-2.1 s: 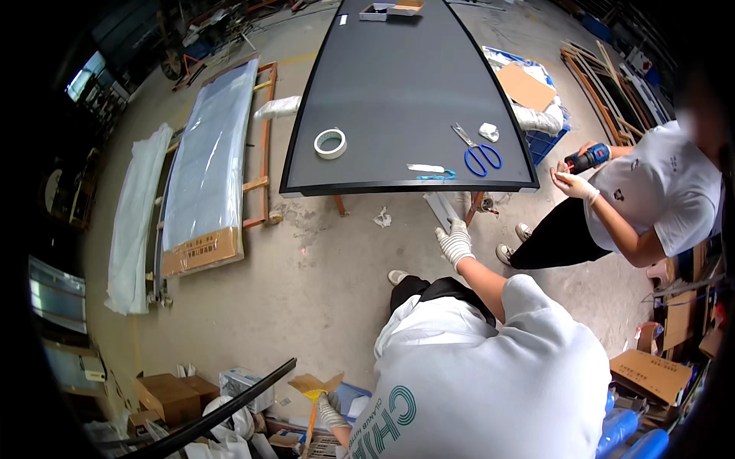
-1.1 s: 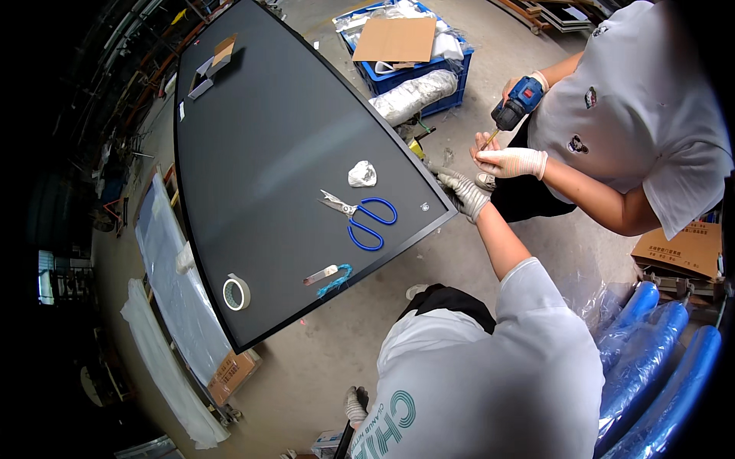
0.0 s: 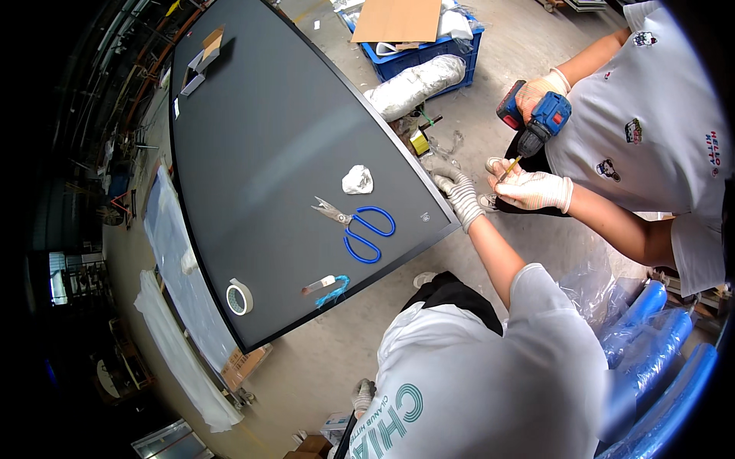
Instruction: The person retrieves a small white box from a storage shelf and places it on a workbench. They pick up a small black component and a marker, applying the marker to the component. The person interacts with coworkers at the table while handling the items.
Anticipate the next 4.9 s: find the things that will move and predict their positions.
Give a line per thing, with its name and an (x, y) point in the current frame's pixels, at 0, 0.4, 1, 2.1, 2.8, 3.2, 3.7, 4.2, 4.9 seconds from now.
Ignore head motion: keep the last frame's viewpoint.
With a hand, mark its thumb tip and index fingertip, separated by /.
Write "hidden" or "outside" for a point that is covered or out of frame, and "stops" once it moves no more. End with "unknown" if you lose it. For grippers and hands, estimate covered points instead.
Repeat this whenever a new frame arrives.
right hand: (435, 177)/(432, 170) (445, 185)/(437, 177) (372, 213)/(366, 194) (258, 398)/(256, 394) (256, 440)/(256, 442) (265, 456)/(265, 457) outside stops

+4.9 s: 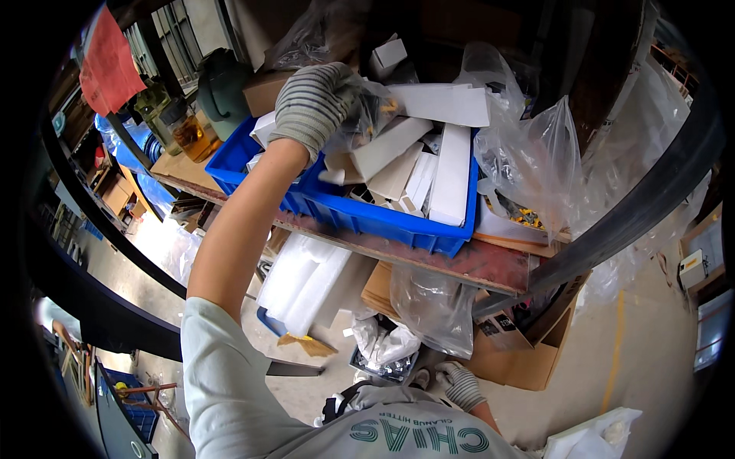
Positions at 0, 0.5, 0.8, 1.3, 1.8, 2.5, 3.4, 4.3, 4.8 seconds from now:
white 3M adhesive pad sheet: hidden hidden hidden hidden (384, 182) hidden (415, 244) (298, 447) (190, 441)
small clear bag of parts: (367, 111) (372, 117) (375, 105) (347, 100) (338, 97) (341, 99) (382, 143) hidden hidden
long white box: (436, 103) (436, 103) (442, 92) (417, 76) (408, 64) (414, 74) (422, 105) hidden hidden
white box with open flap: (385, 147) (389, 155) (405, 134) (389, 122) (380, 119) (382, 124) (409, 167) hidden hidden
long white box: (451, 172) (451, 172) (451, 172) (451, 172) (448, 135) (467, 153) (467, 153) hidden hidden
left hand: (346, 92)/(348, 67) (351, 170)/(371, 124) (355, 135)/(362, 96) (339, 120)/(337, 92) (331, 120)/(328, 88) (332, 124)/(330, 90) (377, 179)/(393, 127) (305, 455)/(320, 452) (198, 447)/(204, 447)
right hand: (438, 376)/(439, 369) (430, 370)/(430, 362) (451, 368)/(446, 358) (365, 193)/(359, 186) (446, 170)/(458, 163) (388, 194)/(393, 181) (457, 305)/(450, 286) (318, 443)/(310, 442) (202, 438)/(198, 435)

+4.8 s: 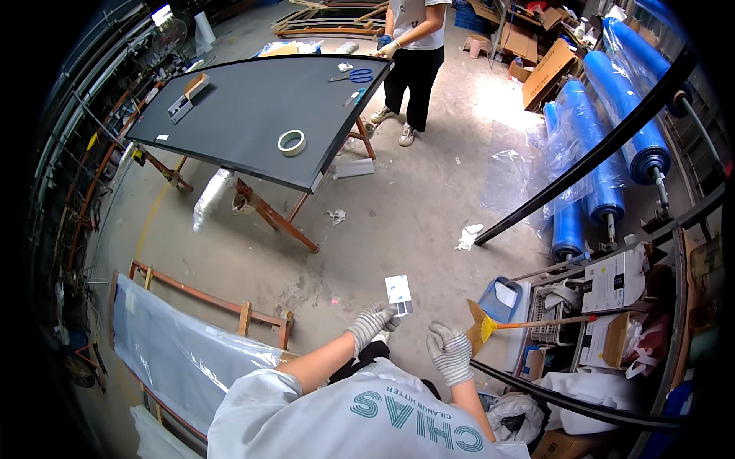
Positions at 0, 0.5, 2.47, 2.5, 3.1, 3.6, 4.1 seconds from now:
white 3M adhesive pad sheet: (399, 294) (370, 177) (321, 110) stops
small black component: hidden hidden hidden hidden (315, 102) (356, 63) (375, 69)
left hand: (394, 306)/(397, 314) (377, 187)/(378, 191) (382, 81)/(369, 76) (382, 81)/(369, 76) (317, 103)/(315, 102) (352, 62)/(359, 64) (371, 66)/(376, 70)
right hand: (432, 337)/(434, 330) (486, 248)/(486, 245) (390, 75)/(379, 74) (390, 74)/(379, 74) (391, 74)/(388, 82) (400, 77)/(398, 80) (416, 87)/(416, 89)

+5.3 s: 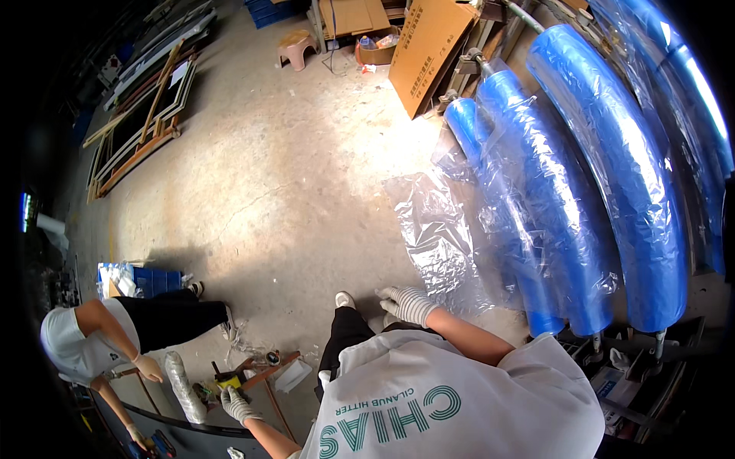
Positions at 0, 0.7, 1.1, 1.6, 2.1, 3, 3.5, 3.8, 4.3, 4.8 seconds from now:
left hand: (228, 385)/(229, 384) (331, 107)/(329, 107) (368, 89)/(364, 92) (366, 46)/(363, 50) outside outside stops
right hand: (383, 303)/(384, 294) (434, 203)/(440, 209) (436, 132)/(441, 139) (423, 6)/(427, 8) outside (448, 4)/(451, 5) (452, 1)/(460, 2) outside stops

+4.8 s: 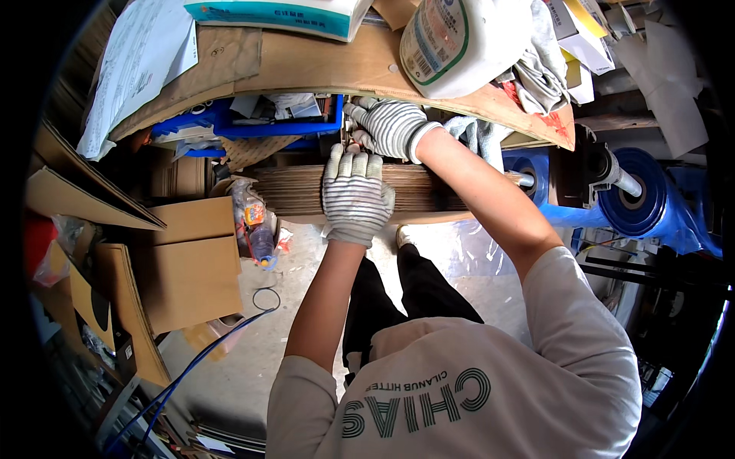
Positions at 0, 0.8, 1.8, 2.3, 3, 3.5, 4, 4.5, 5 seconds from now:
stack of flattened cardboard boxes: (365, 193) (365, 192) (365, 195) (366, 195) (372, 193) (372, 192) (386, 177) (369, 175) (341, 180)
small paint marker: hidden hidden hidden hidden hidden hidden (389, 126) (449, 278) hidden
left hand: (379, 183)/(376, 155) (378, 182)/(376, 156) (380, 181)/(378, 155) (378, 181)/(378, 155) (381, 182)/(379, 156) (382, 182)/(377, 156) (387, 156)/(380, 129) (370, 144)/(377, 126) (506, 330)/(509, 319)
right hand: (358, 130)/(348, 108) (367, 133)/(354, 117) (368, 142)/(355, 127) (366, 144)/(361, 133) (369, 128)/(375, 120) (359, 126)/(362, 122) (417, 121)/(390, 123) (456, 279)/(439, 279) (517, 328)/(504, 324)

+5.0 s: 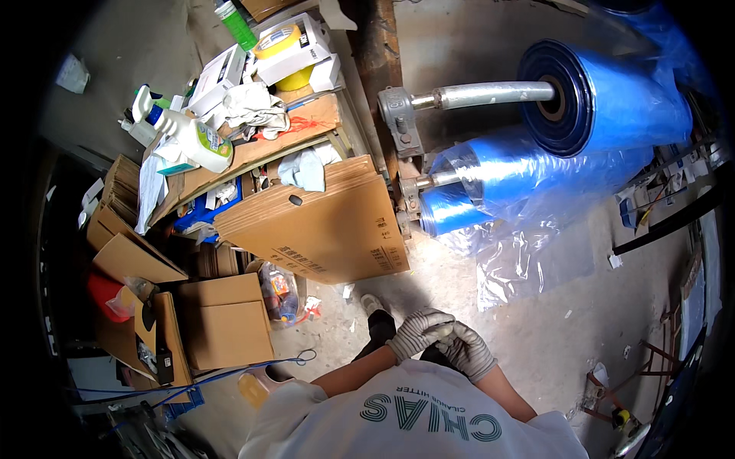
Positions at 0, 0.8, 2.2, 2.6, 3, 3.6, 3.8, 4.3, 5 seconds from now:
small paint marker: hidden hidden (683, 324) (687, 342) (685, 361) (678, 365) (677, 367) hidden hidden
left hand: (448, 332)/(452, 319) (590, 326)/(587, 324) (684, 327)/(684, 325) (688, 342)/(687, 343) (686, 357)/(685, 358) (679, 373)/(679, 373) (678, 378)/(677, 376) (671, 386)/(671, 384) (670, 386)/(668, 387)
right hand: (459, 327)/(445, 326) (589, 328)/(581, 327) (679, 335)/(673, 333) (678, 352)/(675, 350) (672, 372)/(671, 374) (671, 368)/(671, 369) (673, 367)/(672, 368) (673, 360)/(672, 361) (668, 365)/(667, 366)

